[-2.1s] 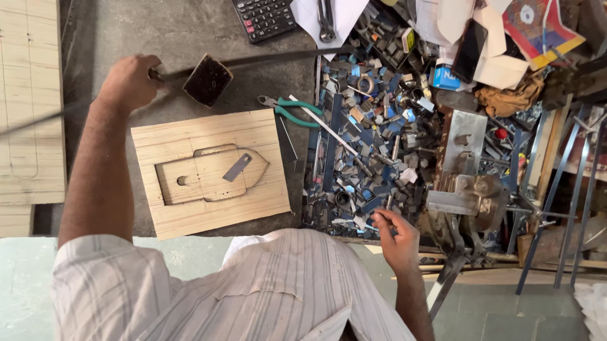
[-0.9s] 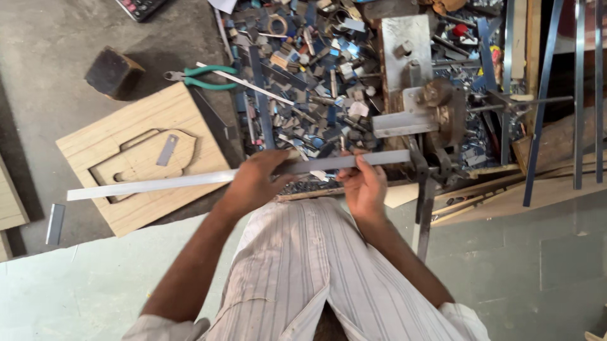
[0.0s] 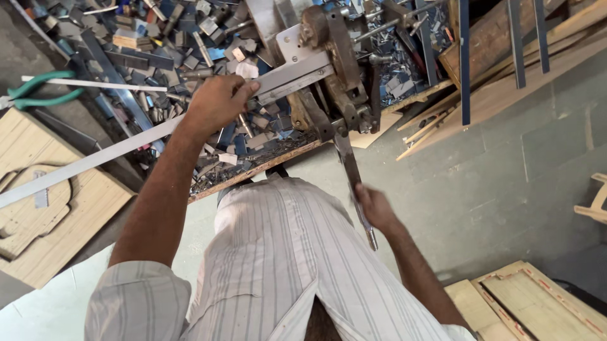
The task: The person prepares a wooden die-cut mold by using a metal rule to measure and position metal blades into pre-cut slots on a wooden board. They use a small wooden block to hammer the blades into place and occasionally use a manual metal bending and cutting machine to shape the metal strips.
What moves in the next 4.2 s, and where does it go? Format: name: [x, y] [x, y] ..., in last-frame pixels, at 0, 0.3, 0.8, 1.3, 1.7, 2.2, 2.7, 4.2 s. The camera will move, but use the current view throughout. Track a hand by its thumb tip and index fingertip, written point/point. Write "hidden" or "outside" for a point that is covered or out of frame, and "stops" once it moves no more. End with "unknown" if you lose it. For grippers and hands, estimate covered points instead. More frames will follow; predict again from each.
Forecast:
long steel rule strip: [156, 133] [181, 131] [175, 129] [188, 192] [89, 218] outside outside [50, 214]
slotted wooden die board: [43, 199] [43, 199] [43, 199] [43, 199] [43, 199] [43, 199] [17, 161] [74, 153]
small grey blade with a hole: [41, 189] [41, 189] [41, 189] [41, 189] [41, 189] [32, 139] [138, 195] [121, 139]
metal cutter lever handle: [357, 188] [398, 227] [363, 199] [272, 217] stops
left hand: [255, 85]/[247, 97] [277, 89]/[263, 110] [279, 91]/[253, 99] [275, 142]/[277, 125] [88, 200]/[101, 192] outside outside [40, 213]/[69, 215]
right hand: [356, 183]/[355, 197] [404, 224]/[398, 248] [365, 207]/[365, 223] [439, 111]/[411, 76] [146, 68]/[150, 69] [98, 122]/[83, 109] [165, 180]/[169, 179] [164, 114]/[171, 115]

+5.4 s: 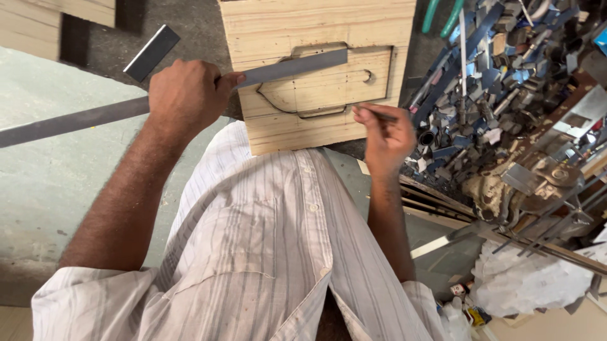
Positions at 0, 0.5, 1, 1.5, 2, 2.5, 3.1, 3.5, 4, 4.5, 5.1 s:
long steel rule strip: [144, 105] [143, 104] [145, 105] [136, 104] [274, 145] [398, 156] [417, 159] [430, 162] [433, 164] [431, 167] [432, 157]
small grey blade with a hole: [377, 114] [300, 85] [298, 86] [327, 101] [359, 78] stops
metal cutter lever handle: [436, 243] [436, 243] [436, 243] [436, 243] [436, 243] [409, 246] [442, 314] [434, 307] [431, 303] [431, 299] [436, 241]
left hand: [240, 79]/[214, 101] [239, 77]/[213, 100] [240, 79]/[212, 102] [236, 79]/[209, 99] [337, 147]/[299, 154] [463, 166]/[435, 157] [463, 168]/[435, 164] [474, 176]/[459, 154] [475, 179]/[467, 144] [474, 181]/[465, 145] [484, 175]/[469, 134]
right hand: [366, 109]/[372, 106] [298, 84]/[298, 85] [296, 85]/[295, 85] [304, 90]/[306, 90] [411, 199]/[416, 186] [392, 259]/[371, 265] outside [412, 308]/[406, 306] [401, 292]/[395, 293] [399, 301]/[394, 307] [389, 249]/[385, 255]

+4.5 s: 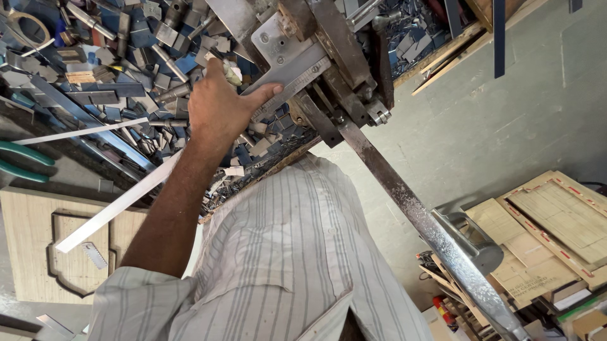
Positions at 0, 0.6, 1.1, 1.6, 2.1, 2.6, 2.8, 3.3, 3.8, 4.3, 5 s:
long steel rule strip: [188, 152] [177, 142] [61, 61] [66, 34] outside stops
small grey blade with a hole: [95, 255] [95, 255] [95, 255] [95, 255] [95, 255] [95, 255] [95, 255] [95, 255] [95, 255] [114, 127] [87, 125]
short steel rule piece: hidden hidden hidden outside [176, 90] [2, 216] outside outside outside outside outside
metal cutter lever handle: [438, 237] [370, 169] [305, 168] stops
left hand: [281, 91]/[223, 72] [273, 78]/[206, 59] [201, 108]/[138, 58] [192, 114]/[160, 79] [78, 198]/[17, 175] [10, 230]/outside [6, 204]/outside outside outside outside outside
right hand: [431, 248]/[437, 256] [372, 198]/[381, 203] [384, 0]/outside outside [185, 92]/[187, 76] [18, 201]/[2, 189] [3, 177]/outside outside outside [42, 154]/[31, 151] [5, 166]/outside

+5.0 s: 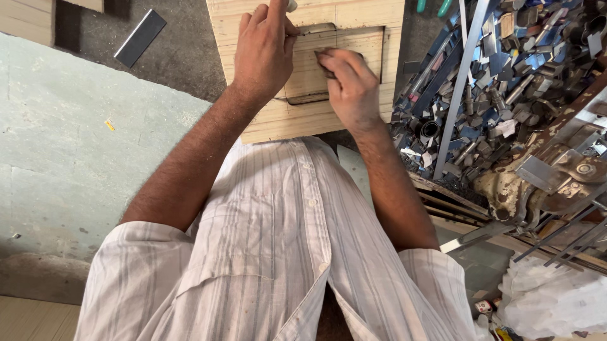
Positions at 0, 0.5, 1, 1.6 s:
small grey blade with a hole: [327, 64] [309, 55] [314, 57] [322, 69]
short steel rule piece: [311, 29] [308, 29] [308, 30] [290, 39]
left hand: [290, 33]/outside [287, 35]/outside [284, 34]/[288, 3] [273, 44]/[265, 19]
right hand: [325, 64]/[322, 58] [316, 57]/[309, 51] [318, 58]/[314, 55] [307, 72]/[310, 52]

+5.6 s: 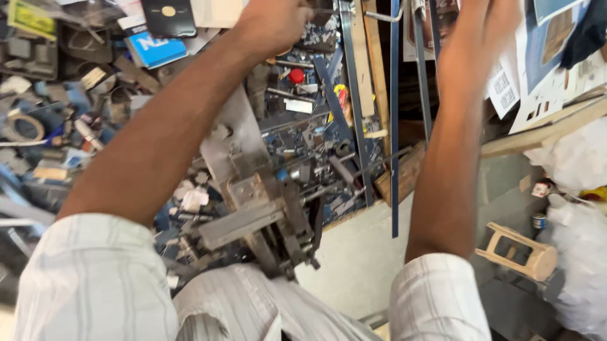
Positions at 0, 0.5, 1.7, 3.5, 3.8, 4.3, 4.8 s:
short steel rule piece: hidden [203, 244] [246, 209] outside outside outside outside
left hand: [307, 16]/[302, 7] [187, 273]/[166, 228] [232, 233]/[211, 221] outside outside outside outside

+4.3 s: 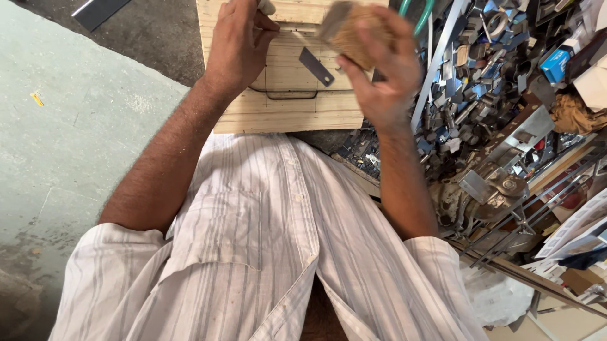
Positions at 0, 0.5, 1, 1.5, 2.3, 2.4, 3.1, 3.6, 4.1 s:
short steel rule piece: [296, 27] [289, 25] [280, 14] [287, 24] stops
dark-ended wooden block: [358, 33] [328, 39] [312, 22] [357, 16] [360, 5] [354, 20] [307, 11] outside outside
left hand: [270, 32]/[266, 2] [264, 29]/[259, 1] [253, 23]/[250, 3] [242, 30]/outside [234, 30]/[223, 5] [234, 32]/[222, 9] [235, 32]/[218, 10] [236, 29]/[219, 7] [244, 47]/[225, 20]
right hand: [341, 57]/[365, 32] [334, 53]/[331, 37] [305, 47]/[300, 23] [314, 44]/[308, 21] [343, 40]/[334, 31] [340, 59]/[328, 56] [304, 38]/[286, 17] outside [504, 32]/[499, 36]

